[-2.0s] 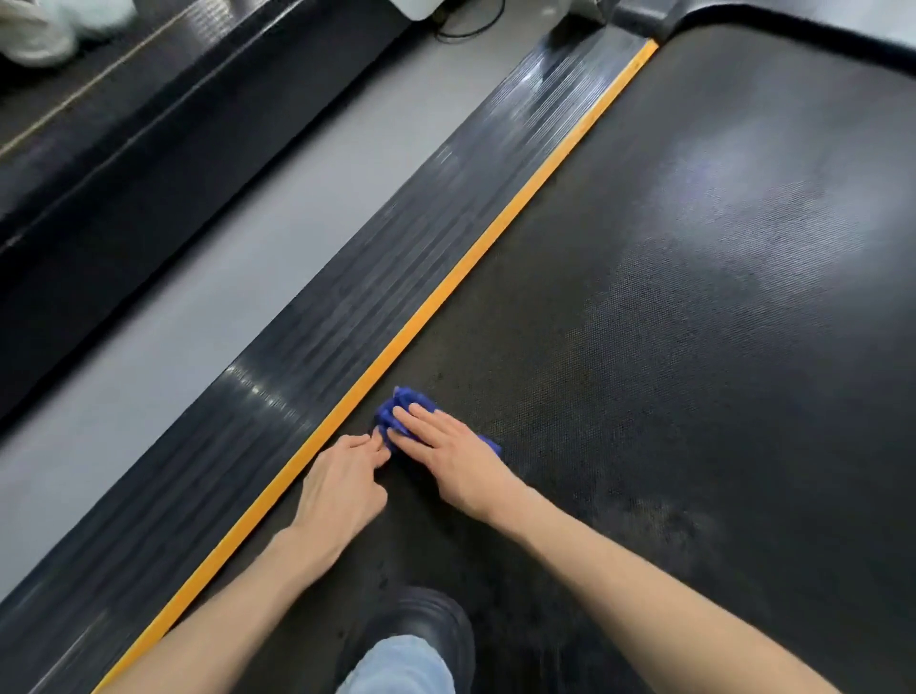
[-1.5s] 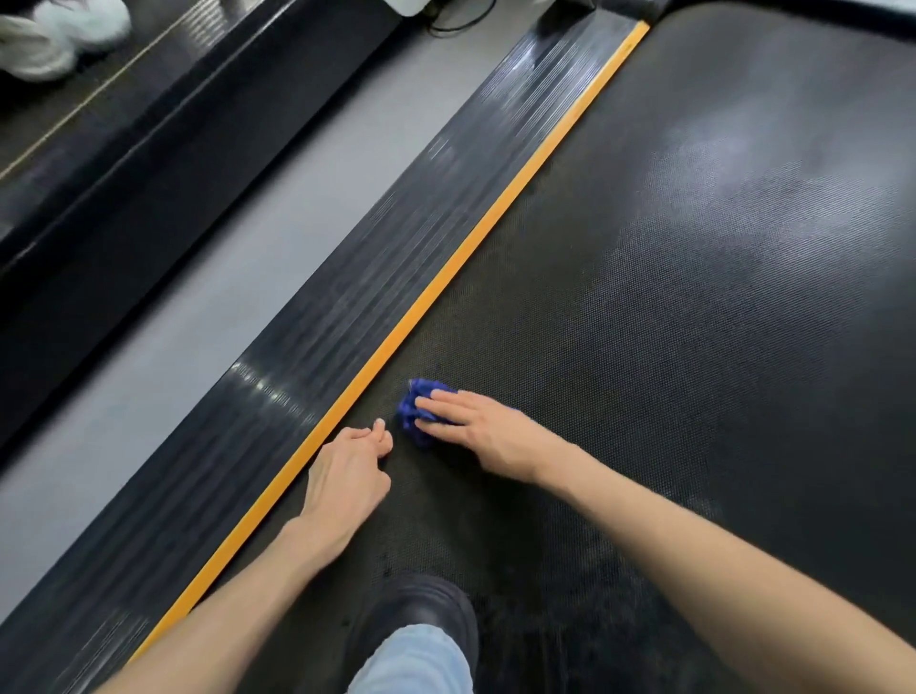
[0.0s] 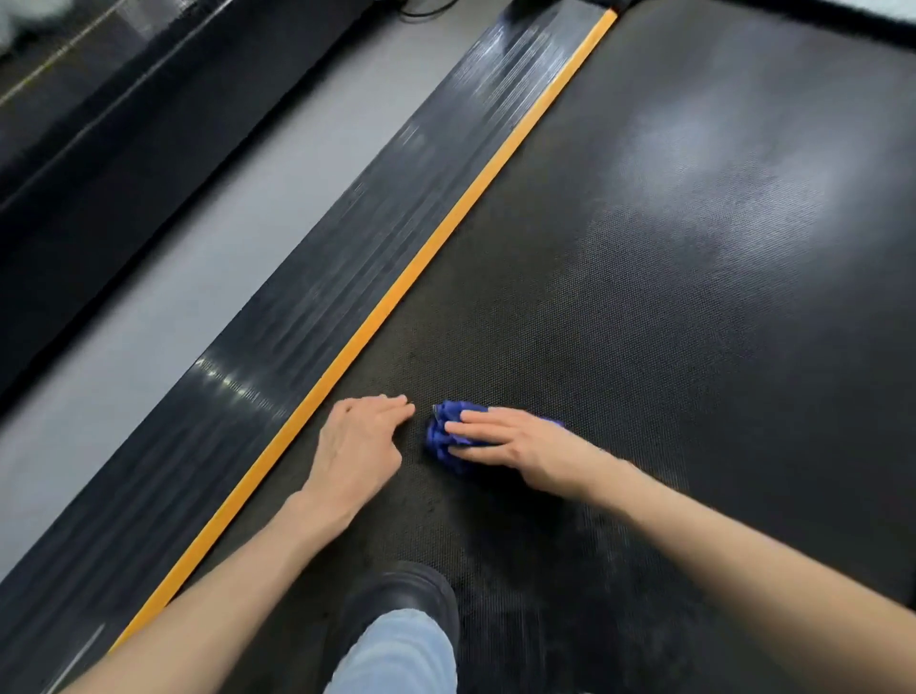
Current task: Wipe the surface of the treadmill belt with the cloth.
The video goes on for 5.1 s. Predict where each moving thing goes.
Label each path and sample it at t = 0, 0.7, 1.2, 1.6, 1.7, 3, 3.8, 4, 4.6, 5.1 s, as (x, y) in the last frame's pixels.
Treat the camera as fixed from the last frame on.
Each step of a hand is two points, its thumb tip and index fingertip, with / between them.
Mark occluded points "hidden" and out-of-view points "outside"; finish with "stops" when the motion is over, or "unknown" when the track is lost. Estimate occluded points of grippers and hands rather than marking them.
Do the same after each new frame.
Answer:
blue cloth: (452, 432) (758, 397) (739, 447) (566, 452) (680, 458) (634, 435) (689, 453) (674, 453) (637, 473) (742, 454)
left hand: (383, 431)/(412, 394) (450, 424)/(478, 383) (495, 418)/(531, 390) (511, 430)/(544, 406) (507, 429)/(543, 405) (512, 441)/(544, 408) (507, 434)/(543, 406) (516, 435)/(546, 407) (523, 439)/(551, 405) (553, 450)/(597, 424)
right hand: (513, 454)/(458, 441) (731, 457)/(755, 395) (736, 519)/(734, 452) (584, 499)/(563, 462) (687, 509)/(669, 462) (638, 466)/(651, 421) (702, 480)/(690, 447) (678, 484)/(658, 451) (660, 501)/(635, 475) (754, 496)/(742, 447)

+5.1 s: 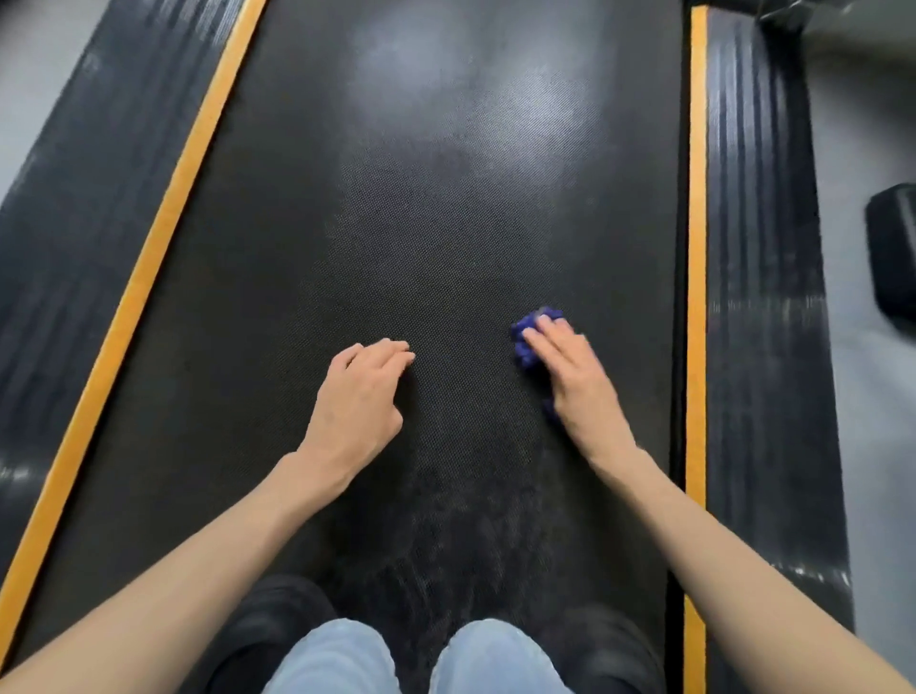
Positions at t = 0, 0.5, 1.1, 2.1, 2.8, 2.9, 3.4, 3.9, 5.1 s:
blue cloth: (537, 338) (615, 351) (570, 297) (550, 270) (530, 388) (581, 323) (545, 474) (520, 449) (522, 458)
left hand: (371, 403)/(405, 361) (412, 408)/(436, 384) (409, 407)/(438, 382) (410, 410)/(439, 383) (409, 416)/(436, 389) (410, 411)/(437, 385) (405, 420)/(431, 386) (403, 417)/(432, 381) (404, 417)/(438, 370)
right hand: (555, 369)/(534, 332) (629, 389)/(615, 337) (583, 336)/(570, 295) (568, 300)/(547, 272) (563, 417)/(531, 384) (600, 351)/(578, 315) (585, 512)/(541, 475) (538, 478)/(512, 446) (561, 490)/(522, 452)

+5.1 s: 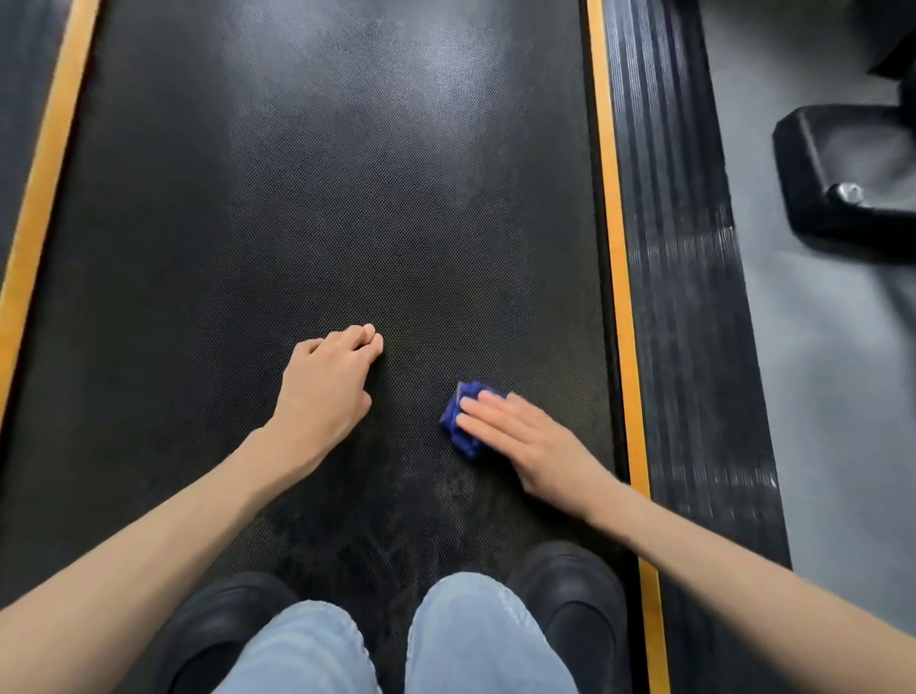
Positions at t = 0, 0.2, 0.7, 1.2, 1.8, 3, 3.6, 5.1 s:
blue cloth: (468, 416) (540, 285) (480, 339) (462, 340) (543, 371) (458, 474) (533, 375) (526, 392)
left hand: (342, 395)/(371, 343) (343, 393)/(372, 343) (343, 391)/(371, 346) (346, 378)/(374, 337) (365, 382)/(378, 339) (311, 463)/(353, 405) (311, 494)/(355, 433) (322, 487)/(362, 429)
right hand: (509, 441)/(466, 410) (552, 328)/(540, 275) (512, 374)/(482, 333) (492, 381)/(467, 329) (560, 411)/(546, 345) (496, 484)/(455, 467) (548, 405)/(531, 365) (546, 426)/(522, 389)

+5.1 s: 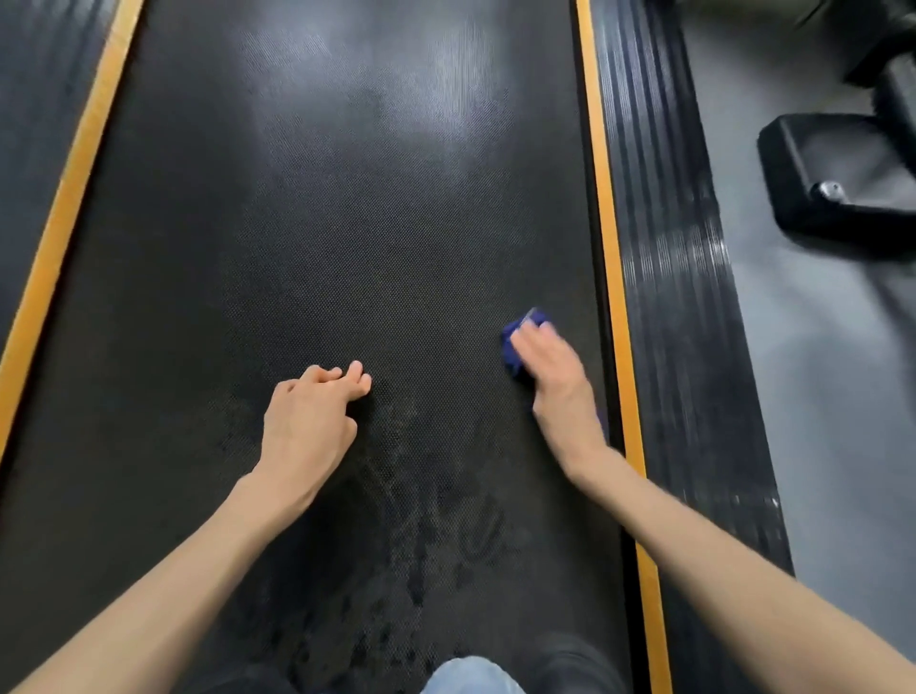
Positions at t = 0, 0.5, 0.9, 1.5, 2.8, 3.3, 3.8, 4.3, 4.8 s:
blue cloth: (522, 342) (531, 323) (529, 306) (494, 320) (417, 322) (371, 373) (379, 428) (269, 465) (188, 433)
left hand: (329, 417)/(368, 369) (330, 417)/(369, 366) (332, 416)/(370, 367) (332, 430)/(369, 372) (195, 488)/(214, 443) (198, 489)/(213, 451) (193, 492)/(217, 454) (170, 492)/(193, 430) (115, 526)/(161, 450)
right hand: (541, 374)/(519, 340) (540, 351)/(529, 313) (540, 334)/(531, 297) (504, 354)/(490, 313) (435, 359)/(414, 318) (398, 408)/(368, 390) (417, 450)/(373, 425) (329, 484)/(261, 462) (246, 477)/(165, 441)

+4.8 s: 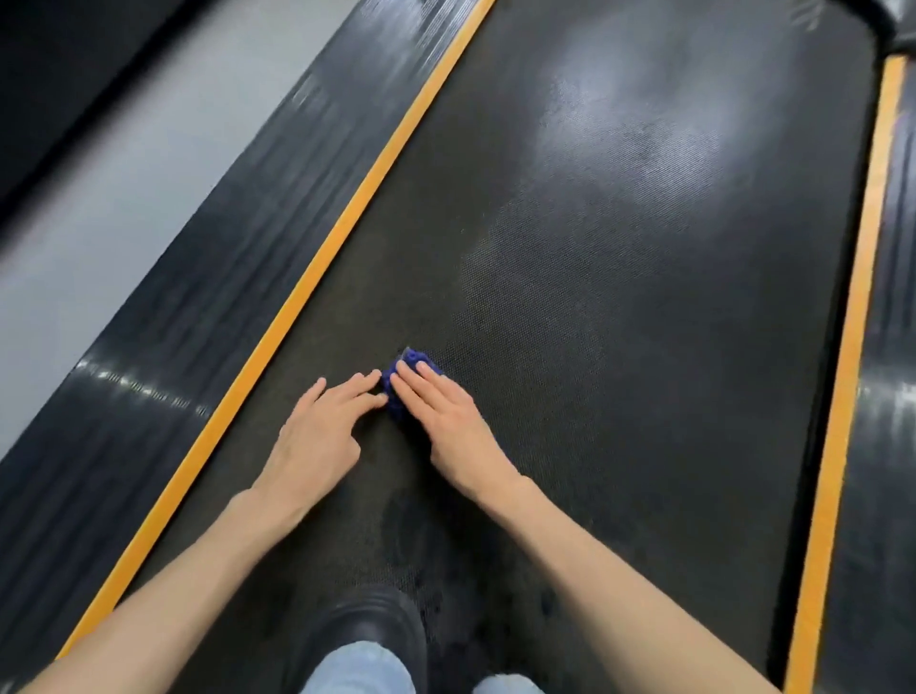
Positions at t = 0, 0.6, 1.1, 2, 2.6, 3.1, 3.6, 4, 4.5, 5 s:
blue cloth: (409, 376) (419, 304) (372, 308) (324, 309) (368, 271) (363, 301) (337, 331) (285, 416) (338, 405) (331, 412)
left hand: (340, 427)/(387, 381) (303, 407)/(329, 366) (312, 400)/(335, 361) (297, 420)/(330, 360) (291, 428)/(329, 366) (277, 483)/(308, 426) (256, 482)/(291, 444) (261, 501)/(293, 476) (261, 479)/(296, 473) (274, 453)/(300, 452)
right hand: (436, 432)/(393, 375) (458, 341)/(417, 294) (414, 333)/(368, 298) (368, 339)/(309, 303) (409, 303)/(365, 261) (405, 323)/(361, 293) (377, 356)/(334, 323) (327, 445)/(277, 416) (389, 442)/(328, 404) (379, 433)/(326, 399)

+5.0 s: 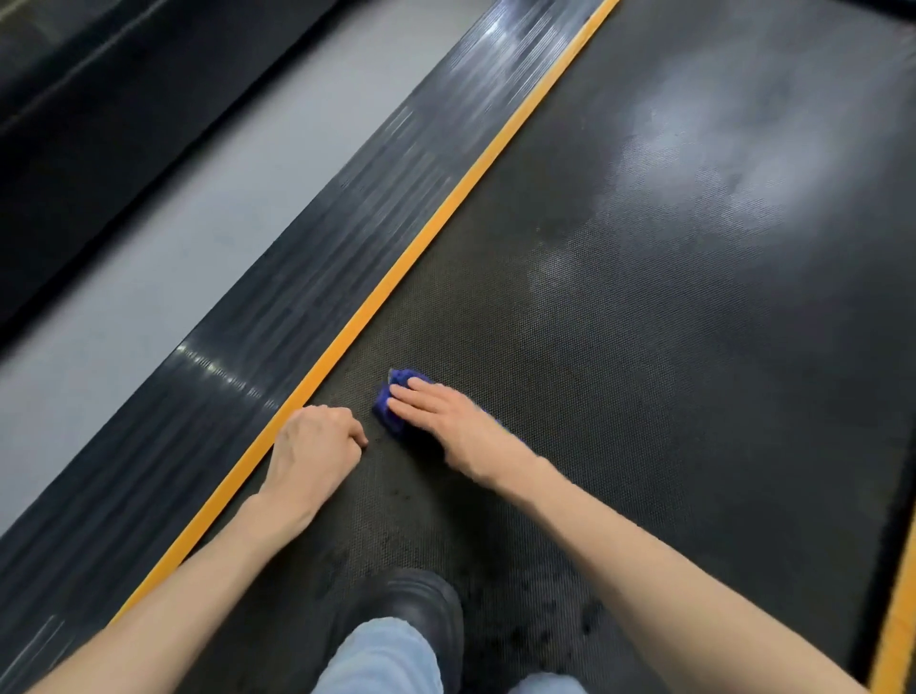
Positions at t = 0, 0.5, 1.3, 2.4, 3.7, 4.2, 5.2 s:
blue cloth: (399, 398) (420, 398) (784, 425) (487, 272) (424, 326) (362, 388) (345, 397)
left hand: (346, 427)/(368, 431) (373, 438)/(397, 433) (469, 424)/(503, 418) (392, 412)/(425, 387) (378, 422)/(408, 401) (297, 483)/(333, 461) (292, 516)/(330, 492)
right hand: (440, 424)/(396, 385) (449, 451)/(408, 398) (759, 467)/(802, 411) (513, 311)/(488, 267) (470, 345)/(421, 311) (379, 417)/(332, 382) (378, 431)/(337, 404)

